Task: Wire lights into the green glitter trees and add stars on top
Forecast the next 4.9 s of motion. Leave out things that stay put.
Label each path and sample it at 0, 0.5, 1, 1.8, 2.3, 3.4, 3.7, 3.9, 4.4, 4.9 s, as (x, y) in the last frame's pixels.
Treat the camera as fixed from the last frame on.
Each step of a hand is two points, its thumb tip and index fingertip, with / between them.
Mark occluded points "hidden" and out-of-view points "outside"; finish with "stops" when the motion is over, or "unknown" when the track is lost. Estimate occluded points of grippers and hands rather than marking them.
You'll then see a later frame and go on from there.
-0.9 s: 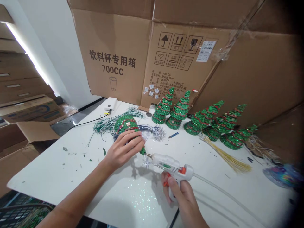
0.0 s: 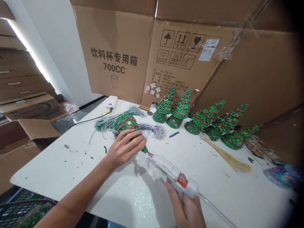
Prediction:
white hot glue gun: (177, 177) (176, 172) (175, 172) (192, 172) (176, 171) (188, 176) stops
green glitter Christmas tree: (128, 129) (129, 128) (130, 130) (129, 130) (171, 115) (227, 112) (214, 113) (213, 115) (214, 121) (221, 121)
clear plastic star topper: (149, 161) (146, 162) (146, 160) (138, 135) (157, 85) (211, 62) (220, 64) (212, 71) stops
left hand: (141, 142)/(147, 143) (140, 144)/(147, 144) (140, 143)/(147, 142) (138, 130)/(140, 127) (179, 102)/(171, 97) (239, 85)/(217, 67) (226, 69)/(212, 61) (220, 69)/(215, 66) (218, 70)/(228, 59) (217, 68)/(231, 58)
right hand: (167, 183)/(166, 175) (168, 179)/(165, 189) (171, 177)/(161, 180) (188, 174)/(175, 176) (177, 178)/(177, 172) (245, 103)/(210, 101) (245, 103)/(212, 102) (241, 102)/(208, 104) (237, 105)/(202, 115) (267, 115)/(207, 124)

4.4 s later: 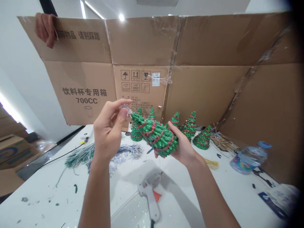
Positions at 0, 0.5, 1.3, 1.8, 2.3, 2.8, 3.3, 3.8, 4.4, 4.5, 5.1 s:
green glitter Christmas tree: (157, 136) (156, 136) (157, 137) (158, 137) (157, 136) (157, 137) (151, 137) (149, 141) (150, 142) (149, 142) (149, 145)
clear plastic star topper: (126, 110) (124, 111) (128, 113) (130, 113) (133, 113) (133, 114) (131, 108) (128, 108) (131, 110) (131, 109) (133, 112)
left hand: (128, 109)/(132, 102) (125, 108)/(132, 102) (130, 111)/(136, 106) (130, 112)/(136, 102) (129, 116)/(140, 104) (132, 116)/(143, 107) (121, 108)/(126, 98) (126, 106)/(130, 112) (127, 108)/(131, 115) (126, 107)/(130, 116) (132, 106)/(132, 119)
right hand: (166, 121)/(150, 132) (174, 128)/(152, 139) (167, 127)/(156, 142) (166, 125)/(154, 144) (165, 125)/(154, 141) (163, 126)/(153, 141) (157, 125)/(143, 140) (154, 126)/(140, 148) (154, 127)/(140, 149) (154, 127)/(140, 151) (151, 131)/(140, 154)

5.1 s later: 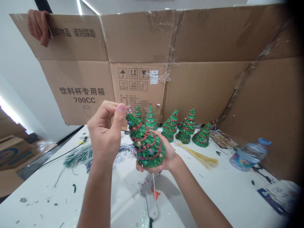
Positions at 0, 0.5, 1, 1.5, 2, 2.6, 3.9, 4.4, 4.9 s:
green glitter Christmas tree: (146, 144) (143, 142) (145, 141) (146, 139) (148, 137) (152, 135) (128, 127) (127, 126) (150, 138)
clear plastic star topper: (128, 110) (122, 107) (125, 107) (127, 107) (125, 107) (127, 102) (115, 95) (112, 93) (148, 103)
left hand: (126, 103)/(127, 117) (117, 101)/(122, 108) (122, 101)/(126, 111) (126, 101)/(128, 112) (124, 100)/(128, 110) (136, 102)/(130, 101) (132, 107)/(129, 108) (128, 105)/(126, 107) (158, 120)/(156, 118)
right hand: (149, 129)/(137, 153) (149, 128)/(136, 149) (150, 126)/(136, 147) (152, 125)/(139, 145) (154, 124)/(140, 139) (160, 120)/(144, 139) (151, 136)/(155, 143) (161, 132)/(166, 131) (155, 137)/(155, 123)

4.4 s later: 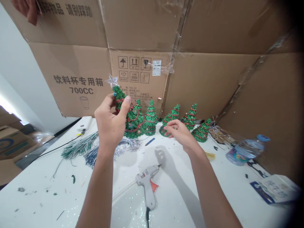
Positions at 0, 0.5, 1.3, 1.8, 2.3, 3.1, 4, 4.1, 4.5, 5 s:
green glitter Christmas tree: (129, 118) (154, 131) (165, 138) (182, 145) (177, 147) (177, 148) stops
clear plastic star topper: (113, 81) (153, 93) (166, 103) (176, 114) (184, 128) (186, 130) stops
green and white LED wire: hidden hidden hidden hidden hidden (118, 134) (115, 116) (118, 120) (145, 127) (149, 123)
left hand: (131, 96)/(127, 98) (163, 112)/(159, 111) (171, 120)/(168, 114) (157, 123)/(153, 123) unknown
right hand: (163, 126)/(168, 125) (159, 131)/(159, 116) (157, 136)/(162, 126) (174, 140)/(172, 129) (176, 148)/(177, 137) (178, 151)/(177, 138) (197, 126)/(199, 122) (202, 117)/(203, 115) (148, 137)/(150, 124) (149, 127)/(157, 124)

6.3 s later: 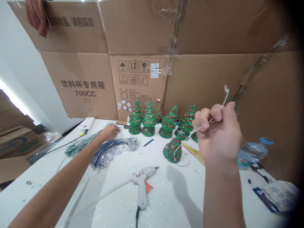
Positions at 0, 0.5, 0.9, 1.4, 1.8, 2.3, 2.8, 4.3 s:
green and white LED wire: (207, 122) (206, 122) (205, 121) (200, 117) (193, 130) (224, 147) (205, 167) hidden
green and white LED wire: hidden hidden (105, 117) (101, 103) (105, 132) (110, 138) (116, 139) (114, 109)
right hand: (241, 93)/(218, 123) (215, 101)/(215, 122) (232, 98)/(214, 121) (201, 104)/(196, 116) (188, 123)/(189, 133) (211, 132)/(211, 141) (189, 145)/(191, 145) (148, 138)/(146, 144)

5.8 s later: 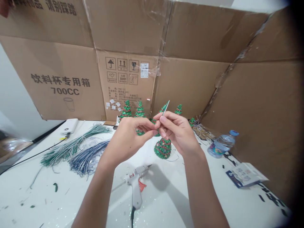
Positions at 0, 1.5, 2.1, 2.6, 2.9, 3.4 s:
green and white LED wire: (161, 117) (158, 126) (139, 108) (128, 104) (130, 107) (132, 109)
left hand: (157, 131)/(161, 135) (167, 137)/(162, 140) (145, 108)/(142, 112) (144, 106)/(139, 107) (145, 107)/(141, 109) (147, 109)/(143, 110)
right hand: (159, 116)/(155, 119) (155, 119)/(154, 128) (176, 114)/(178, 118) (165, 142)/(167, 139) stops

